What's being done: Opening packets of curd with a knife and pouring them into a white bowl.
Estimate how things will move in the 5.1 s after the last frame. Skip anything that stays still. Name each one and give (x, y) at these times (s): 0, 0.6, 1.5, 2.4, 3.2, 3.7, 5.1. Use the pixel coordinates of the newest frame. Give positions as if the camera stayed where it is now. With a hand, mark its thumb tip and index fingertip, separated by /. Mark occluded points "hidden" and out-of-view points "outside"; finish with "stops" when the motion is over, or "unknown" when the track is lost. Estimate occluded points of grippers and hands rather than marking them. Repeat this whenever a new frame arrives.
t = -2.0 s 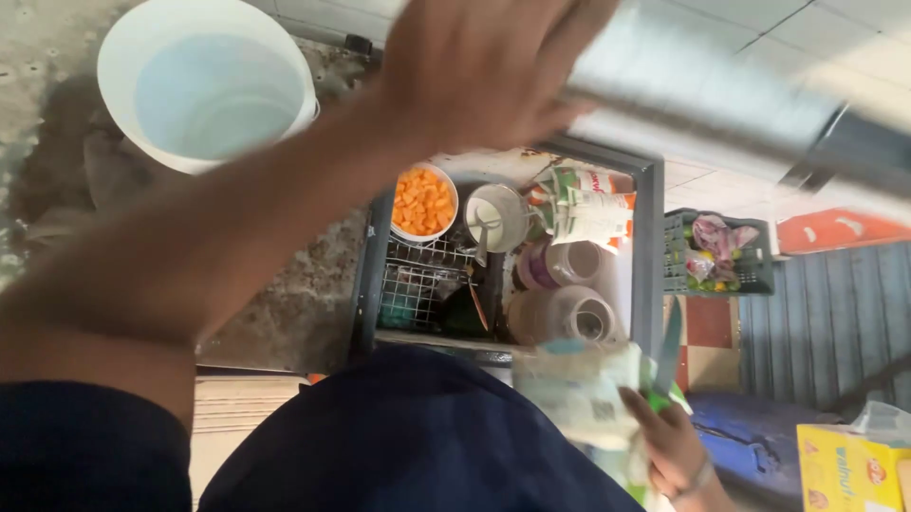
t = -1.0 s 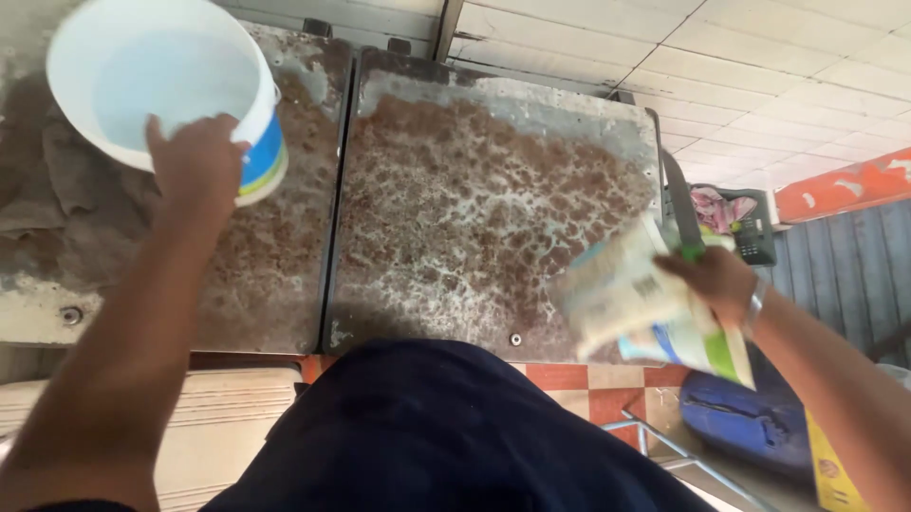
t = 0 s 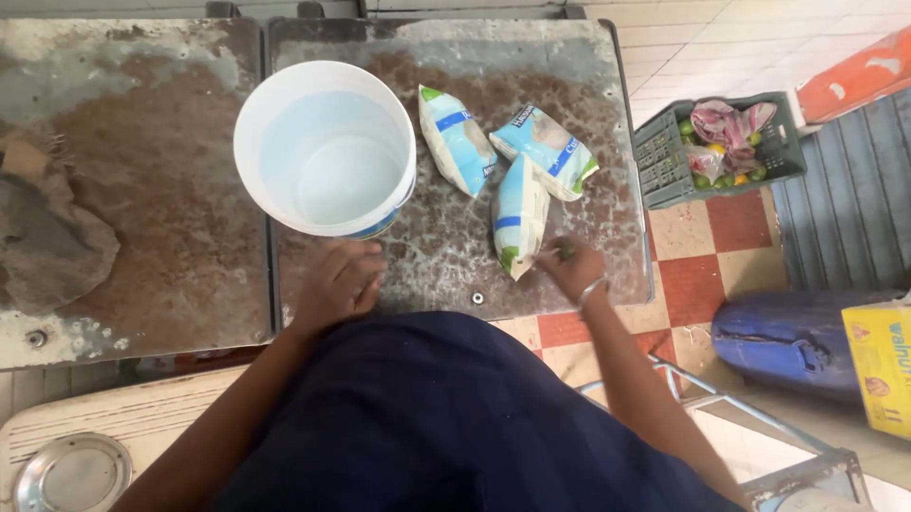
green-handled knife: (552, 255) (505, 197) (489, 213) (486, 237) (499, 246) (504, 221) (499, 221)
blue and white curd packet: (520, 216) (520, 216) (460, 238) (470, 266) (476, 276) (460, 251) (459, 248)
left hand: (376, 273)/(374, 258) (373, 295)/(376, 286) (402, 274)/(397, 251) (482, 264)/(468, 236) (492, 265)/(493, 246) (460, 193)/(463, 183) outside
right hand: (542, 251)/(550, 248) (519, 208)/(524, 204) (484, 224)/(490, 219) (492, 247)/(499, 240) (493, 256)/(493, 248) (484, 244)/(493, 245) (472, 243)/(488, 247)

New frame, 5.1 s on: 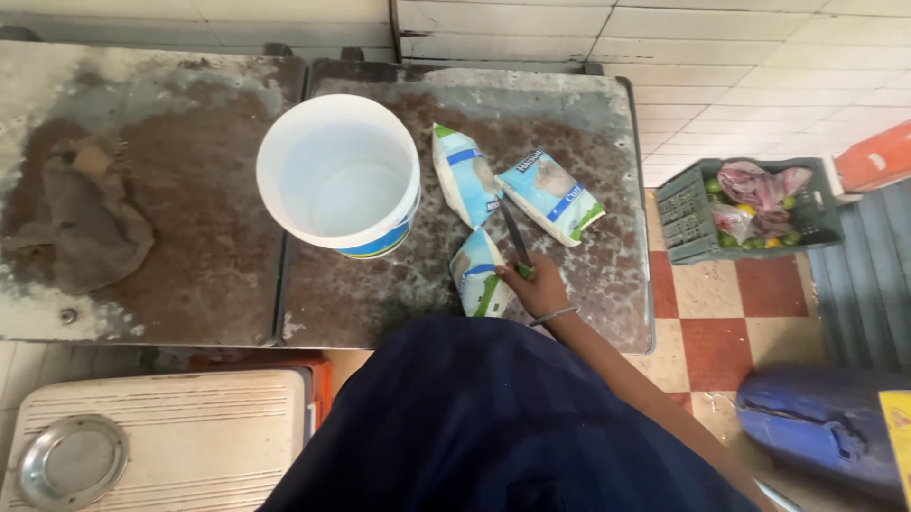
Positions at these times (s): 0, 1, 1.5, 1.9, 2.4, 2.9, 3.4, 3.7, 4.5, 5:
green-handled knife: (520, 250) (560, 255) (590, 326) (576, 318) (572, 313) (551, 304) (548, 298) (549, 294) (555, 282) (566, 273)
blue and white curd packet: (481, 276) (500, 290) (499, 272) (503, 270) (511, 275) (511, 271) (510, 269) (509, 265) (509, 273) (515, 278)
left hand: outside/(352, 26) (517, 291)/(516, 272) (509, 239)/(510, 242) (510, 235)/(521, 241) (524, 243)/(525, 239) (523, 240)/(519, 240) (517, 234)/(515, 226) (513, 235)/(513, 223) (506, 262)/(501, 209) (510, 260)/(500, 206)
right hand: (493, 269)/(508, 275) (514, 264)/(522, 262) (569, 320)/(562, 314) (556, 327)/(541, 315) (559, 330)/(548, 326) (542, 324)/(532, 316) (530, 312)/(520, 304) (525, 305)/(526, 297) (517, 275)/(525, 250) (526, 269)/(533, 240)

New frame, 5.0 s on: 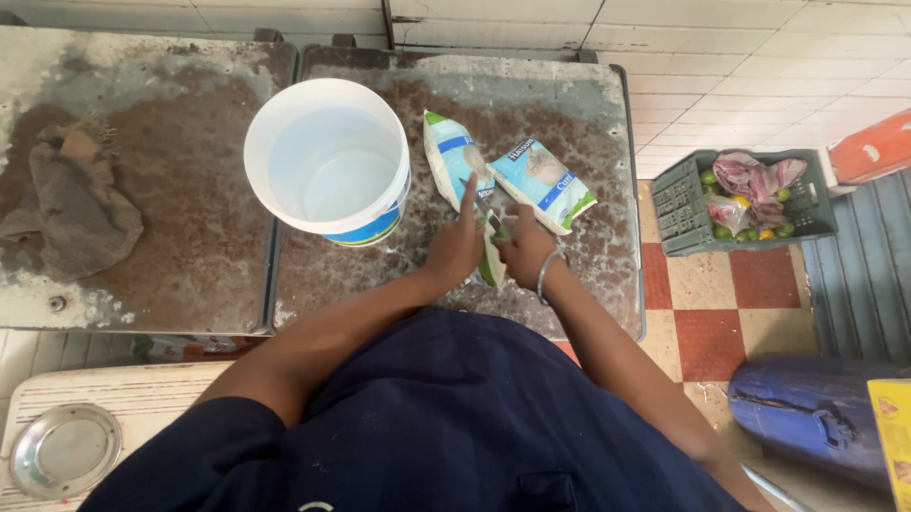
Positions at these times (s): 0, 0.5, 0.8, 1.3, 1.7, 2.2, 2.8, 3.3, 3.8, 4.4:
white plastic bucket with blue label: (329, 161) (329, 161) (329, 161) (329, 161) (329, 161) (421, 227) (406, 247) stops
green-handled knife: (497, 226) (561, 252) (492, 293) stops
blue and white curd packet: (490, 253) (489, 252) (498, 253) (522, 216) (547, 201) (616, 158) (467, 163) (444, 179) (444, 200) (444, 194)
left hand: (486, 235)/(474, 179) (478, 217)/(471, 199) (486, 219)/(484, 214) (526, 231)/(538, 216) (478, 246)/(488, 214) (449, 300)/(447, 289) (407, 159)/(364, 94) (431, 165)/(414, 140) (437, 161)/(436, 152) (419, 177)/(402, 176)
right hand: (500, 243)/(509, 215) (554, 255)/(564, 249) (539, 260)/(544, 257) (503, 210)/(537, 207) (594, 174)/(537, 158) (681, 148)/(632, 111) (511, 131)/(515, 135) (473, 158)/(483, 138) (497, 174)/(511, 156) (501, 154)/(516, 163)

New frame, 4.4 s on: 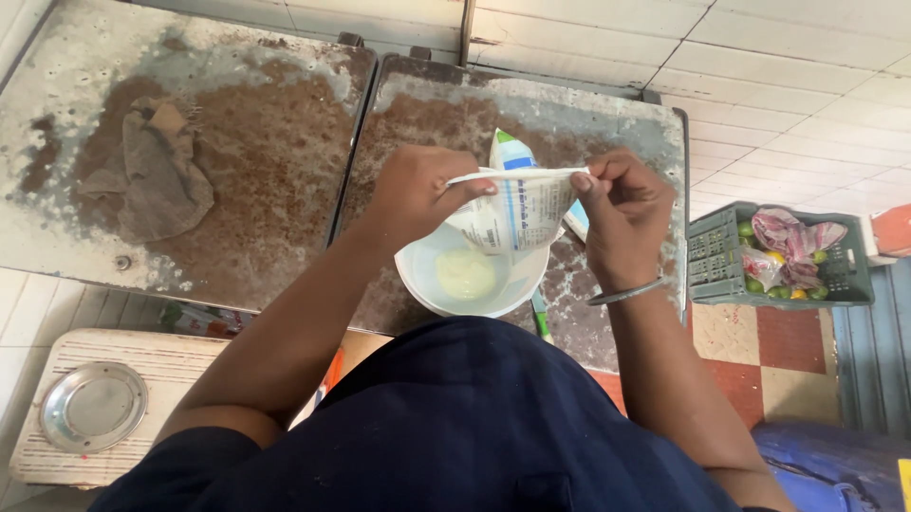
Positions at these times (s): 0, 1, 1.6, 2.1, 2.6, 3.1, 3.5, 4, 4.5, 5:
blue and white curd packet: (515, 208) (504, 208) (490, 197) (504, 210) (505, 218) (508, 231) (503, 220) (498, 222) (493, 218) (500, 229)
left hand: (495, 189)/(478, 186) (525, 169)/(512, 160) (502, 146)/(488, 142) (515, 164)/(504, 162) (517, 165)/(502, 166) (540, 182)/(523, 173) (540, 179)/(509, 169) (537, 180)/(513, 166) (533, 179)/(506, 164) (542, 196)/(516, 181)
right hand: (576, 178)/(589, 188) (531, 199)/(545, 166) (540, 239)/(549, 236) (552, 229)/(562, 227) (515, 195)/(531, 190) (519, 194)/(539, 184) (531, 217)/(552, 214) (524, 223)/(550, 217) (529, 227)/(551, 224) (514, 232)/(559, 228)

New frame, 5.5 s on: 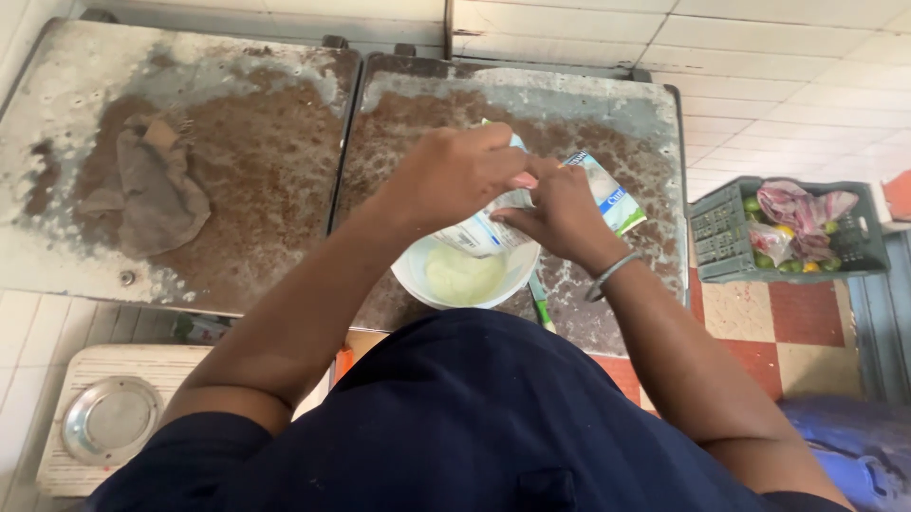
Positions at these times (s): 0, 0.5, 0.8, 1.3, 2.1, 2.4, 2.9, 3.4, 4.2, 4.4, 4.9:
left hand: (530, 185)/(504, 169) (530, 193)/(511, 173) (526, 178)/(496, 167) (521, 175)/(492, 164) (510, 165)/(480, 152) (517, 174)/(484, 160) (520, 183)/(490, 171) (524, 179)/(494, 166) (519, 182)/(492, 171) (520, 188)/(492, 178) (533, 186)/(497, 175)
right hand: (492, 217)/(515, 191) (496, 211)/(501, 184) (508, 210)/(516, 196) (512, 209)/(521, 194) (522, 212)/(530, 198) (501, 207)/(516, 184) (495, 208)/(505, 188) (500, 215)/(506, 188) (519, 211)/(530, 198) (509, 209)/(514, 191) (534, 204)/(540, 192)

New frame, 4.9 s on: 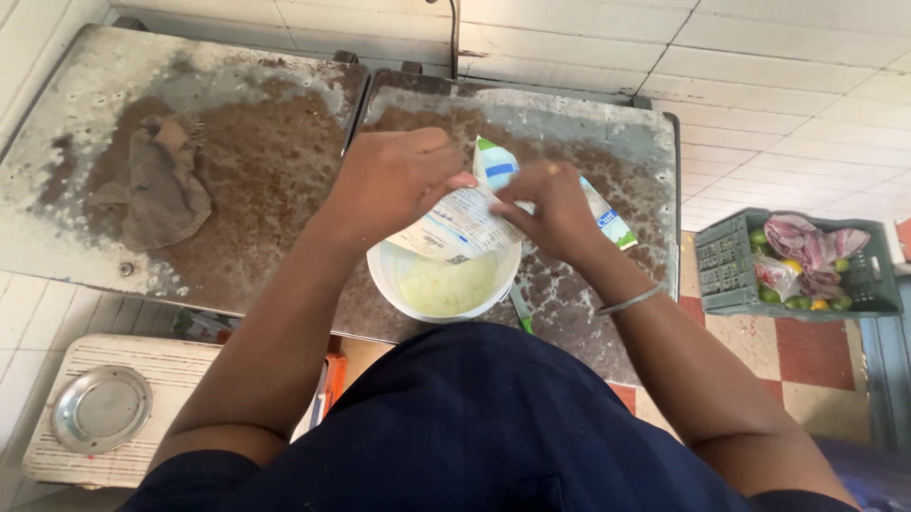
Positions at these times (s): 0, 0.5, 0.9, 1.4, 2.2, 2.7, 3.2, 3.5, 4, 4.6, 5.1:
blue and white curd packet: (455, 228) (480, 229) (481, 224) (483, 227) (428, 231) (422, 232) (422, 235) (434, 232) (432, 223) (403, 210) (398, 207)
left hand: (478, 190)/(447, 179) (498, 188)/(469, 183) (502, 180)/(471, 177) (499, 188)/(465, 188) (434, 199)/(408, 190) (430, 205)/(405, 194) (441, 208)/(414, 196) (439, 206)/(412, 195) (418, 192)/(394, 184) (411, 195)/(387, 186) (404, 193)/(380, 182)
right hand: (494, 211)/(501, 201) (514, 219)/(524, 209) (525, 222)/(532, 210) (513, 214)/(518, 199) (455, 234)/(463, 208) (443, 239)/(447, 211) (438, 243)/(446, 217) (454, 243)/(465, 221) (481, 237)/(490, 217) (462, 218)/(467, 191) (466, 224)/(473, 184)

